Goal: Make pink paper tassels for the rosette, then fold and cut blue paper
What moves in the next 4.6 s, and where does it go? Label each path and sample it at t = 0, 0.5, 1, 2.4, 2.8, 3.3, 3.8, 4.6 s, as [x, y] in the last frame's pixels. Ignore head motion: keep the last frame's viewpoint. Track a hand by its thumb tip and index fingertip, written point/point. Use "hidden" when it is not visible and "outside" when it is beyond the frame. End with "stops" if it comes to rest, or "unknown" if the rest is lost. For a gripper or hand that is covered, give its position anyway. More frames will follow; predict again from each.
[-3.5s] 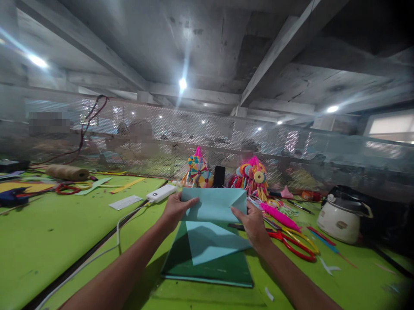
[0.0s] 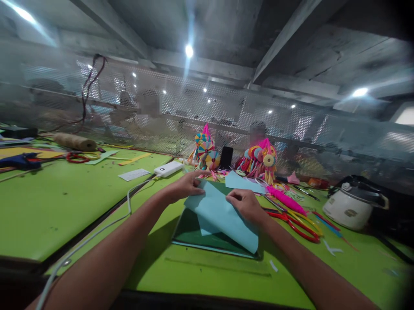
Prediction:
light blue paper sheet: [220, 214] [209, 215] [208, 215] [208, 214] [208, 214] [209, 214] [208, 215] [204, 214]
left hand: [206, 195]/[211, 176] [193, 200]/[197, 194] unknown
right hand: [228, 197]/[227, 202] [212, 205]/[213, 208] [211, 206]/[212, 208] [211, 204]/[212, 207] [212, 204]/[213, 207] [213, 205]/[214, 208] [212, 204]/[213, 206] [218, 242]/[215, 232]

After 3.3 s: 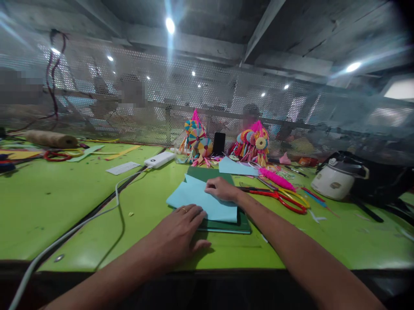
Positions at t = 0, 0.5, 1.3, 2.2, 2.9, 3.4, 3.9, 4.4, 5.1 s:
light blue paper sheet: [202, 200] [202, 201] [197, 200] [199, 201] [214, 203] [211, 201] [211, 205] [209, 205] [209, 200]
light blue paper sheet: [190, 178] [190, 178] [190, 178] [190, 178] [190, 178] [190, 178] [190, 178] [190, 178] [203, 186]
left hand: [207, 245]/[207, 219] [211, 250]/[207, 225] [216, 240]/[209, 226] [215, 243]/[209, 225] [224, 250]/[217, 228] [225, 246]/[218, 228] [191, 245]/[190, 225] [180, 234]/[182, 222] [219, 216]/[216, 214]
right hand: [206, 191]/[207, 194] [206, 190]/[206, 193] [211, 224]/[208, 216] [228, 186]/[227, 189] [235, 190]/[230, 182] [222, 217]/[213, 213] [219, 232]/[213, 216] [227, 222]/[223, 218] [237, 191]/[243, 197]

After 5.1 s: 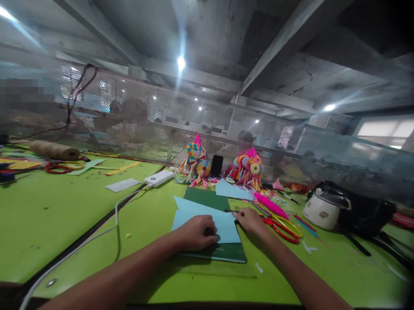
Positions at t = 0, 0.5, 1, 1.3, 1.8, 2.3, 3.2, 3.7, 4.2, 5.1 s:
light blue paper sheet: [207, 224] [207, 226] [207, 234] stops
light blue paper sheet: [201, 208] [202, 206] [239, 181] [214, 197] [228, 196] [209, 200] [203, 204] [202, 208] [215, 201] [217, 217]
left hand: [216, 241]/[214, 239] [213, 244]/[212, 245] [212, 210]/[213, 217] [189, 183]/[200, 190] [204, 192]/[213, 204] [199, 192]/[192, 196] [196, 190]/[185, 199] [196, 189]/[185, 199] [198, 191]/[198, 192] [191, 203]/[196, 201]
right hand: [234, 215]/[240, 223] [232, 201]/[238, 205] [255, 171]/[259, 169] [235, 185]/[237, 182] [246, 190]/[247, 188] [238, 195]/[236, 194] [219, 219]/[215, 195] [221, 212]/[212, 201] [236, 192]/[238, 199] [239, 202]/[236, 201]

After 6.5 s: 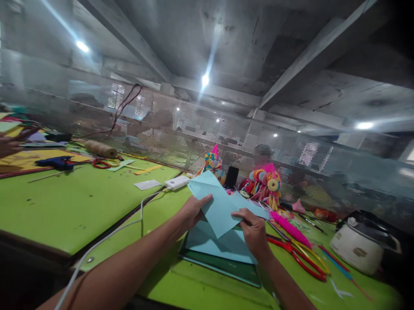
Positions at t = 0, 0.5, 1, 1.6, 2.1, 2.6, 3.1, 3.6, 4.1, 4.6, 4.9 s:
light blue paper sheet: [216, 204] [216, 204] [215, 205] [217, 208] [221, 238] [232, 223] [232, 219] [231, 220] stops
left hand: [215, 196]/[214, 193] [213, 195]/[214, 191] [212, 195]/[211, 190] [215, 197]/[216, 191] [225, 224]/[229, 219] [225, 210]/[217, 214] [226, 208]/[218, 212] [223, 202]/[220, 210] stops
right hand: [242, 221]/[232, 216] [240, 222]/[231, 219] [238, 223]/[229, 220] [252, 228]/[239, 202] [233, 219]/[226, 222] [241, 210]/[237, 211] [243, 210]/[239, 211] [241, 212]/[239, 216] stops

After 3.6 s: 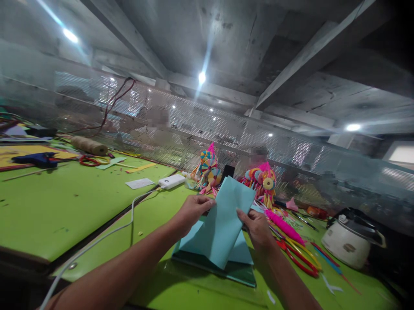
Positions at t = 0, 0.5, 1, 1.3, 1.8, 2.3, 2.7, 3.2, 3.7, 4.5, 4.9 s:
right hand: [237, 211]/[234, 216] [236, 212]/[234, 216] [235, 211]/[234, 219] [234, 211]/[233, 218] [234, 212]/[233, 217] [235, 210]/[232, 213] [232, 213]/[234, 222] [233, 212]/[235, 222] [232, 212]/[235, 221] [234, 210]/[236, 221] [244, 204]/[234, 205]

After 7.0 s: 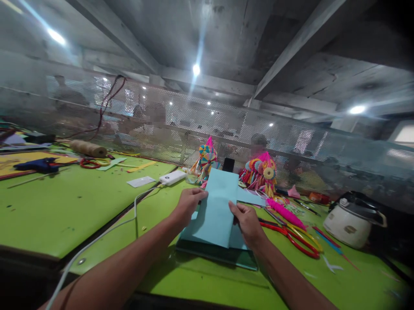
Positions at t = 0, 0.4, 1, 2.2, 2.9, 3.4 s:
light blue paper sheet: [217, 207] [215, 204] [213, 198] [212, 204] [208, 244] [216, 236]
left hand: [210, 193]/[208, 199] [206, 192]/[205, 196] [203, 189]/[201, 193] [206, 191]/[202, 195] [219, 220]/[214, 220] [220, 215]/[222, 219]
right hand: [229, 203]/[235, 219] [226, 209]/[224, 215] [225, 205]/[232, 221] [236, 204]/[236, 196] [239, 257]/[218, 232] [230, 211]/[239, 222]

